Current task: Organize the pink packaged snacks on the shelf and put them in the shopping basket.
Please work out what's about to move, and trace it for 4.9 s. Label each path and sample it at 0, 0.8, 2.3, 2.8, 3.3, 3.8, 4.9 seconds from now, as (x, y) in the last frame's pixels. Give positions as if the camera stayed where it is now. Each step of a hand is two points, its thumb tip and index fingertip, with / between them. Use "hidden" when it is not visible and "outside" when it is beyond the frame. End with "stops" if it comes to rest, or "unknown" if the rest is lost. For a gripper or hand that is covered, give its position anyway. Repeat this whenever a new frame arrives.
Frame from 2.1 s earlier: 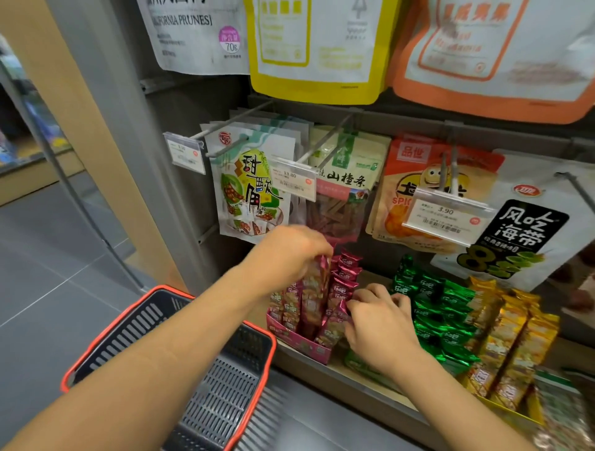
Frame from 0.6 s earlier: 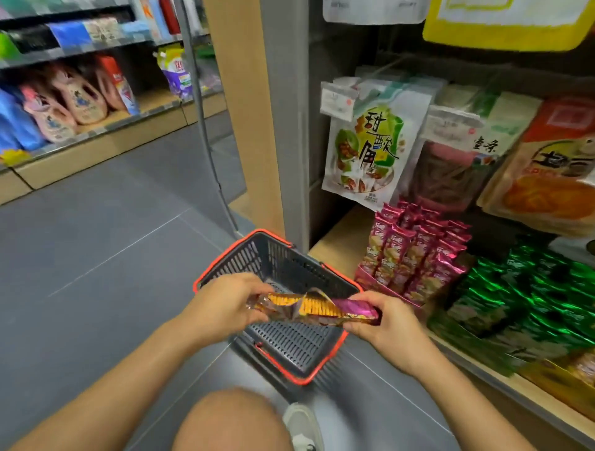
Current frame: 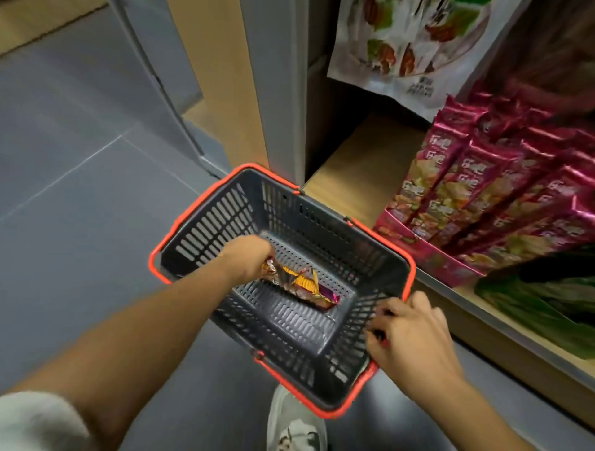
torn pink snack packet: (299, 284) (320, 274) (385, 338) stops
left hand: (264, 269)/(269, 264) (294, 243)/(309, 236) unknown
right hand: (363, 338)/(372, 341) (438, 270)/(431, 265) unknown

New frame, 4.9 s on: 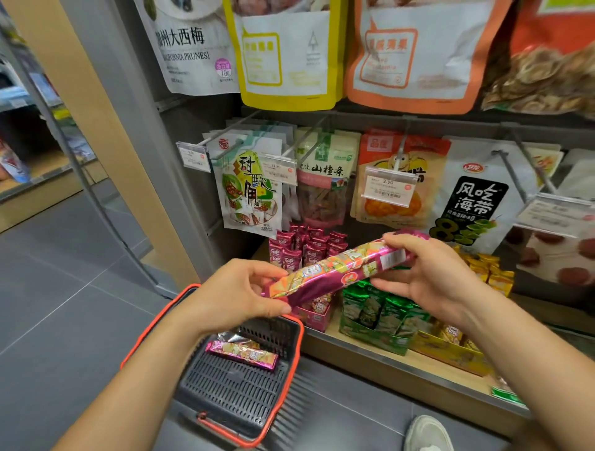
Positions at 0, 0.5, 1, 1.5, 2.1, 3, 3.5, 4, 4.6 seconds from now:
pink snack packet: (339, 270) (337, 261) (343, 279) (330, 282) (319, 283) hidden hidden hidden hidden
pink snack packet: hidden hidden hidden hidden hidden (338, 241) (345, 245) (343, 326) (334, 313)
left hand: (290, 313)/(294, 280) (257, 250)/(262, 248) (277, 297)/(297, 293) (341, 278)/(342, 254) (316, 274)/(329, 255) (334, 273)/(329, 246) (335, 288)/(330, 249) (338, 251)/(348, 253) (286, 235)/(291, 246)
right hand: (377, 238)/(376, 239) (383, 259)/(378, 250) (390, 245)/(393, 235) (330, 268)/(338, 251) (351, 261)/(345, 259) (342, 251)/(342, 252) (359, 246)/(355, 236) (354, 264)/(352, 262) (294, 272)/(297, 259)

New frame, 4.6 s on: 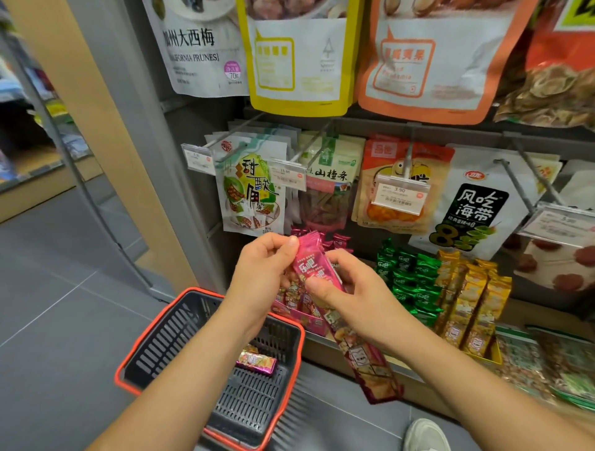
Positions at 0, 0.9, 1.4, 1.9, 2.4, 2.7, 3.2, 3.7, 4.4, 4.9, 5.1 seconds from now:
pink snack packet: (346, 321) (309, 296) (313, 279) (327, 295) (356, 270) (335, 269) (326, 266) (326, 263) (349, 282) (397, 258) (419, 237)
left hand: (296, 241)/(302, 253) (259, 225)/(274, 231) (321, 259)/(321, 262) (335, 314)/(326, 303) (294, 312)/(302, 286) (261, 258)/(274, 278) (271, 249)/(274, 274) (260, 246)/(276, 259) (288, 290)/(294, 278) (320, 279)/(332, 253) (338, 276)/(345, 239)
right hand: (306, 279)/(308, 266) (300, 285)/(293, 297) (320, 255)/(298, 259) (343, 253)/(342, 254) (389, 240)/(387, 242) (375, 251)/(376, 251) (376, 255)/(376, 261) (385, 249)/(378, 252) (382, 274)/(387, 256) (422, 249)/(423, 227) (446, 238)/(456, 215)

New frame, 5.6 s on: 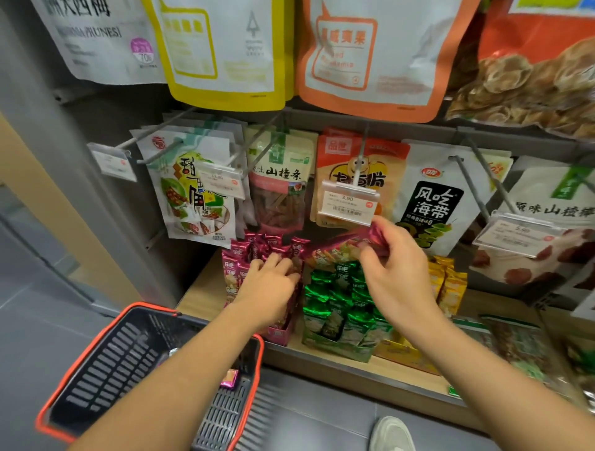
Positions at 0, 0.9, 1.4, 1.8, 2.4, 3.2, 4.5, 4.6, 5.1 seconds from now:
pink snack packet: (344, 249) (297, 261) hidden hidden hidden hidden hidden hidden hidden
pink snack packet: hidden hidden (297, 252) (289, 244) (287, 330) (279, 363) (243, 337) (236, 341) (254, 347)
left hand: (279, 293)/(297, 269) (277, 299)/(287, 244) (296, 304)/(293, 261) (287, 312)/(289, 261) (291, 302)/(302, 279) (244, 287)/(241, 279) (231, 267)/(236, 276) (239, 270)/(239, 271) (291, 342)/(282, 319)
right hand: (360, 241)/(361, 214) (292, 272)/(289, 261) (294, 254)/(297, 250) (295, 249)/(288, 224) (283, 317)/(278, 281) (228, 308)/(238, 315) (241, 311)/(240, 349) (247, 297)/(228, 330) (276, 274)/(272, 273)

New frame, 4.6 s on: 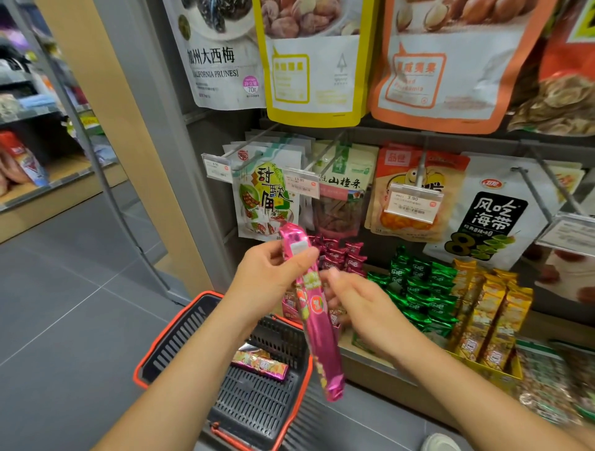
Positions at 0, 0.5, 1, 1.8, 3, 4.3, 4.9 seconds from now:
pink snack packet: (313, 309) (327, 316) (355, 274) (330, 262) (340, 265) (419, 234) (377, 250)
left hand: (319, 251)/(315, 254) (360, 314)/(348, 299) (318, 313)/(318, 301) (264, 240)/(277, 247) (274, 274)/(274, 264) (349, 282)/(360, 239) (332, 290)/(354, 258)
right hand: (328, 271)/(308, 298) (349, 256)/(342, 259) (408, 230)/(395, 244) (391, 249)/(386, 258) (400, 251)/(391, 245) (434, 234)/(435, 215) (383, 247)/(387, 232)

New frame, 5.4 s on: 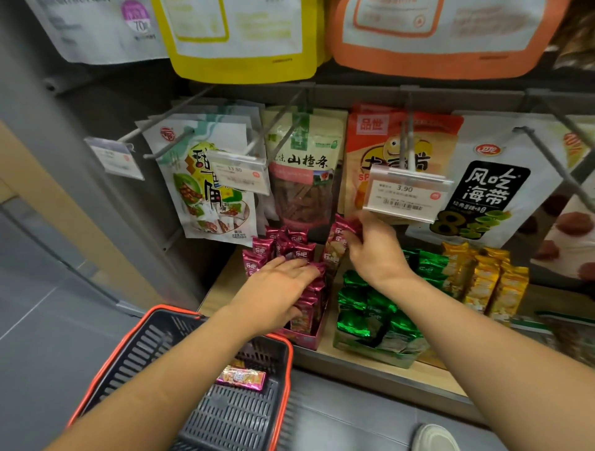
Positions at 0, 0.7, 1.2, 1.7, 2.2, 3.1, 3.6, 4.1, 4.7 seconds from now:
pink snack packet: hidden hidden hidden (275, 297) (232, 369) (214, 385) (225, 362) (218, 341) (274, 403)
left hand: (302, 307)/(322, 262) (287, 275)/(302, 245) (294, 260)/(288, 250) (283, 250)/(268, 228) (100, 303)/(120, 307) (102, 271)/(139, 302) (151, 276)/(152, 301) (189, 293)/(196, 284) (318, 378)/(304, 366)
right hand: (344, 233)/(344, 226) (298, 281)/(312, 253) (307, 284)/(320, 254) (283, 309)/(286, 245) (257, 400)/(235, 357) (235, 415)/(236, 392) (239, 413)/(249, 352) (254, 372)/(240, 316) (276, 329)/(279, 281)

